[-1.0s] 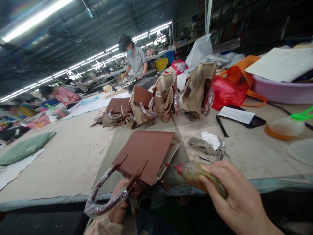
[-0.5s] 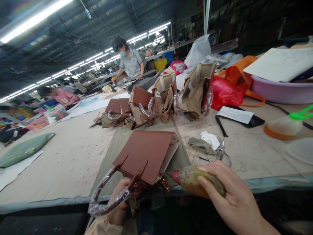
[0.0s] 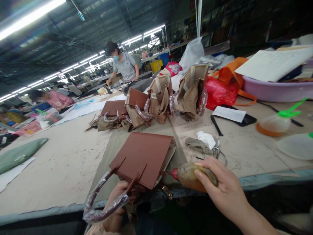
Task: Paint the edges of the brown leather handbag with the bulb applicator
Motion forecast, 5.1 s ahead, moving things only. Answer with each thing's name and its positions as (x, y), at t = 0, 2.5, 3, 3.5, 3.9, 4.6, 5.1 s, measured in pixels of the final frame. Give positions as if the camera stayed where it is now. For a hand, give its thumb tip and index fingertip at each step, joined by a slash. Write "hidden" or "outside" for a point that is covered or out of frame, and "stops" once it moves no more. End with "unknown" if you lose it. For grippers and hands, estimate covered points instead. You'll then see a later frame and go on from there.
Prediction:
brown leather handbag: (141, 162) hidden (132, 167) (120, 177) (122, 174) (135, 153) (134, 154)
bulb applicator with red nozzle: (192, 176) (192, 163) (190, 166) (180, 178) (178, 181) (179, 177) (179, 178)
right hand: (198, 170)/(196, 168) (196, 159)/(195, 156) (194, 162)/(193, 157) (184, 171)/(183, 169) (182, 179)/(179, 175) (184, 181)/(178, 175) (184, 181)/(179, 175)

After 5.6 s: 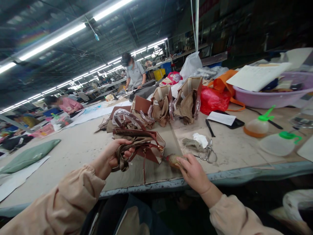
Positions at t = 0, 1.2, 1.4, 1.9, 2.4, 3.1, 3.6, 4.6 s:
brown leather handbag: (143, 144) (148, 137) (149, 137) stops
bulb applicator with red nozzle: (176, 162) (178, 152) (178, 156) (177, 158) (178, 154) (181, 151) stops
left hand: (132, 144)/(133, 144) (140, 134)/(143, 134) (141, 133)/(144, 133) (141, 133)/(142, 134) (142, 133)/(143, 134) (144, 132)/(146, 132) (145, 132)/(146, 132) (147, 131)/(149, 131)
right hand: (180, 164)/(175, 159) (183, 154)/(180, 150) (182, 158)/(179, 153) (180, 157)/(178, 154) (183, 154)/(180, 149) (184, 150)/(181, 147) (185, 151)/(182, 147) (186, 154)/(181, 149)

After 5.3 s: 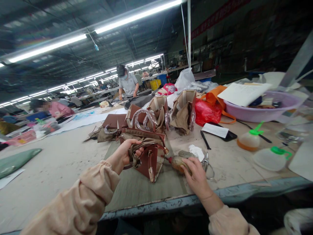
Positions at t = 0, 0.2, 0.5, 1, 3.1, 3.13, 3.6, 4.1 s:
brown leather handbag: (146, 151) (146, 151) (146, 153) (146, 153) hidden hidden (130, 173) (127, 175)
bulb applicator with red nozzle: (179, 164) (178, 167) (179, 167) (180, 165) (134, 214) (135, 213) (148, 215) (160, 201)
right hand: (183, 166)/(181, 160) (182, 166)/(180, 161) (183, 164)/(182, 160) (184, 165)/(183, 159) (145, 194)/(140, 190) (147, 194)/(142, 188) (153, 194)/(148, 178) (162, 185)/(157, 173)

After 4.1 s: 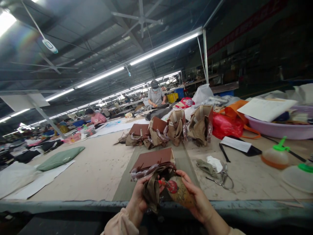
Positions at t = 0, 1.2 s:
bulb applicator with red nozzle: (180, 192) (172, 205)
right hand: (182, 178)/(177, 171) (174, 186)/(167, 175)

